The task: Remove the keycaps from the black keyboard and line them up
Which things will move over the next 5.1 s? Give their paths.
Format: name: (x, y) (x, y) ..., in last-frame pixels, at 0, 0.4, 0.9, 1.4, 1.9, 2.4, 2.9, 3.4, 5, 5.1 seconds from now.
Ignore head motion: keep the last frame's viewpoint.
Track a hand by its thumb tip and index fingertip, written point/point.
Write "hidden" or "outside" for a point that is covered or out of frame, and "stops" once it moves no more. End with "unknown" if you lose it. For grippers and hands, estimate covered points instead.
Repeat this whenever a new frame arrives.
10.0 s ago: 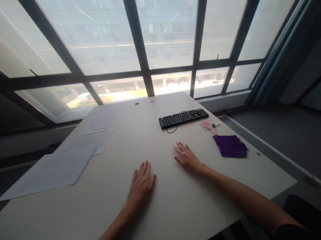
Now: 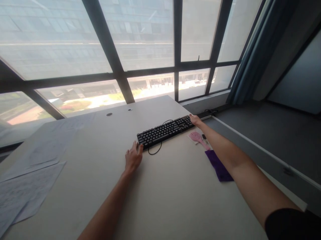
purple cloth pouch: (220, 167) (220, 167) (220, 167) (220, 167) (226, 167) (228, 171) (225, 165) (230, 167) (228, 170) (228, 170)
black keyboard: (167, 131) (149, 142) (120, 198) (120, 224) (120, 222) (121, 220) (122, 223) (126, 217) stops
left hand: (141, 145)/(136, 141) (119, 156)/(111, 153) (70, 230)/(62, 218) outside outside outside outside outside unknown
right hand: (188, 114)/(189, 117) (176, 119)/(177, 126) (168, 157)/(169, 152) (203, 168)/(203, 160) (215, 171)/(212, 165) (217, 173)/(213, 167) (214, 165)/(213, 158) (206, 157)/(205, 154) (208, 140)/(208, 140) (208, 140)/(208, 140)

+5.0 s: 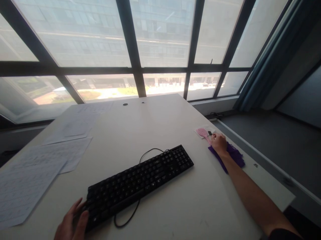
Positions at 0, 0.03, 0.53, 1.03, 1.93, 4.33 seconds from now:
purple cloth pouch: (230, 156) (230, 156) (230, 156) (230, 156) (225, 173) outside
black keyboard: (140, 183) (140, 184) (140, 183) (145, 180) (143, 183) (158, 175)
pink hairbrush: (204, 134) (204, 134) (203, 133) (206, 132) (223, 158) outside
white tissue: (203, 131) (203, 131) (203, 131) (203, 131) (203, 131) (96, 190)
right hand: (213, 136)/(213, 136) (213, 136)/(213, 136) (207, 137)/(211, 134) (209, 134)/(210, 133) (232, 166)/(229, 166) (83, 213)/(76, 212)

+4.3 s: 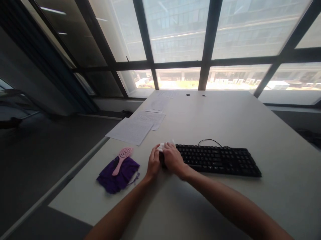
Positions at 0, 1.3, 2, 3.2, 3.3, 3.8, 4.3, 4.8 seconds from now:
black keyboard: (211, 160) (209, 158) (207, 159) (200, 158) stops
white tissue: (165, 146) (181, 150) (189, 152) (233, 143) (221, 149) (240, 164) (243, 155) (259, 148)
right hand: (164, 153)/(160, 151) (183, 153)/(177, 150) (191, 162)/(182, 157) (232, 147)/(226, 141) (222, 156)/(214, 149) (253, 179)/(235, 167) (238, 163)/(229, 152) (258, 152)/(251, 147)

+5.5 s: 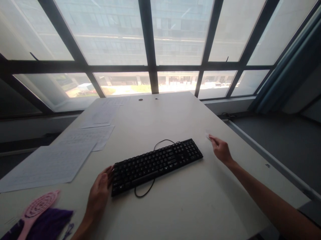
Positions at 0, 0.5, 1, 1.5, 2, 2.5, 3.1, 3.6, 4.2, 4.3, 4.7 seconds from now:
purple cloth pouch: (48, 225) (48, 225) (48, 225) (48, 225) (48, 225) (48, 225) (48, 225) (48, 225) outside outside outside
black keyboard: (156, 165) (157, 165) (156, 166) (157, 166) (155, 166) (164, 163) (172, 162) (176, 161) stops
white tissue: (208, 137) (206, 139) (215, 123) (207, 121) (211, 127) (205, 129) (205, 129) (205, 129) hidden hidden hidden
small black tool: (14, 232) (14, 232) (14, 232) (14, 232) (14, 232) (14, 232) (14, 232) (14, 232) outside (13, 239) (13, 238)
left hand: (107, 172)/(112, 167) (106, 173)/(111, 167) (107, 172)/(111, 167) (108, 172)/(111, 167) (108, 173)/(111, 167) (108, 174)/(113, 168) (117, 177)/(118, 168) (115, 186)/(117, 173) (23, 238)/(16, 233) (28, 238)/(16, 233) outside/(14, 237)
right hand: (210, 141)/(206, 137) (207, 139)/(207, 134) (215, 122)/(219, 123) (210, 118)/(211, 118) (208, 129)/(209, 126) (204, 127)/(204, 122) (140, 177)/(134, 166) (141, 177)/(136, 165) (84, 220)/(76, 222) (65, 229)/(58, 232) (52, 230)/(46, 233)

